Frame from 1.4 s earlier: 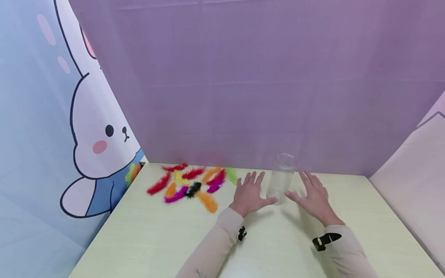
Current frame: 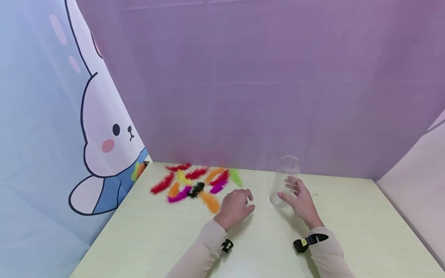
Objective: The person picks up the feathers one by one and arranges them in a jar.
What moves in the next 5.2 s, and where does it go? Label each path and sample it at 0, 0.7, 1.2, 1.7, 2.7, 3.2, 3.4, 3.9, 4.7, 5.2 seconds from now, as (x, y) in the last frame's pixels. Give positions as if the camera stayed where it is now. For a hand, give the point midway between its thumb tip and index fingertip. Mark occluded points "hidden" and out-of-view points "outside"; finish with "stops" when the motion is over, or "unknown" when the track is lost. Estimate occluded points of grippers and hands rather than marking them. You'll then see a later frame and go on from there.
orange feather: (210, 202) (210, 202) (218, 207) (218, 206) (221, 191) (225, 197) (223, 204) (230, 203) (248, 186) (251, 182)
left hand: (251, 204) (219, 204) (214, 212) (217, 213) (225, 193) (229, 188) (230, 184) (229, 181) (230, 179) (235, 179)

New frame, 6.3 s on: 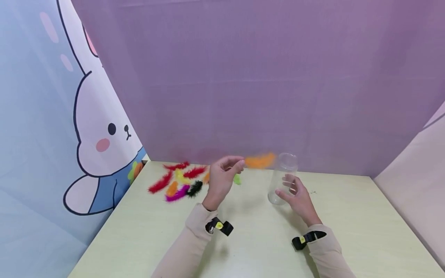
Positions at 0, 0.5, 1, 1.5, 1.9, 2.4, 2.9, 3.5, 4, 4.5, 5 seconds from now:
orange feather: (259, 161) (266, 159) (271, 159) (279, 160) (283, 162) (286, 162) (285, 164) (283, 166) (277, 190) stops
left hand: (243, 161) (251, 157) (258, 155) (267, 155) (271, 155) (276, 155) (278, 155) (281, 157) (278, 160) (261, 167) (240, 174)

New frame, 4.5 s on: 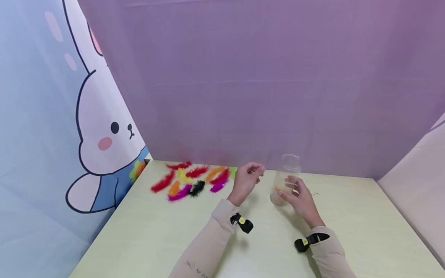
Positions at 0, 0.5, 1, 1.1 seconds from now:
left hand: (263, 168) (243, 174) (221, 175) (216, 177)

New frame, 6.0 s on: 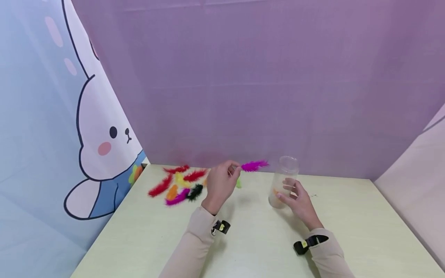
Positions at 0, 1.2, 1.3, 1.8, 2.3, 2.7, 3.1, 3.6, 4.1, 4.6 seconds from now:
magenta feather: (254, 166) (271, 158) (272, 158) (277, 159) (278, 159) (280, 162) (280, 161) (283, 162) (287, 162) (289, 164)
left hand: (240, 167) (256, 158) (257, 158) (261, 158) (264, 158) (266, 158) (267, 157) (271, 157) (277, 157) (280, 159)

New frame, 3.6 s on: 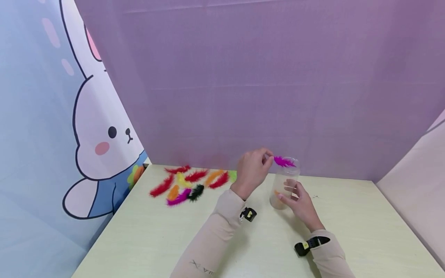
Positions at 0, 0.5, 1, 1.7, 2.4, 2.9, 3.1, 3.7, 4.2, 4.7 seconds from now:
magenta feather: (284, 162) (289, 163) (291, 165) (276, 189) stops
left hand: (272, 157) (279, 157) (282, 160) (276, 164) (255, 179) (238, 186) (237, 188) (242, 188) stops

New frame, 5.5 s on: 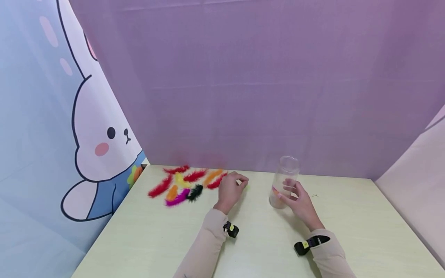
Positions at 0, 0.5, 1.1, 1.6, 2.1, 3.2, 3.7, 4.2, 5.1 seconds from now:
light green feather: hidden (249, 182) (255, 176) (259, 170) (266, 165) (269, 155) (274, 154) (280, 157) (284, 163)
left hand: (247, 181) (247, 176) (248, 171) (250, 167) (256, 162) (257, 151) (262, 149) (269, 151) (276, 157)

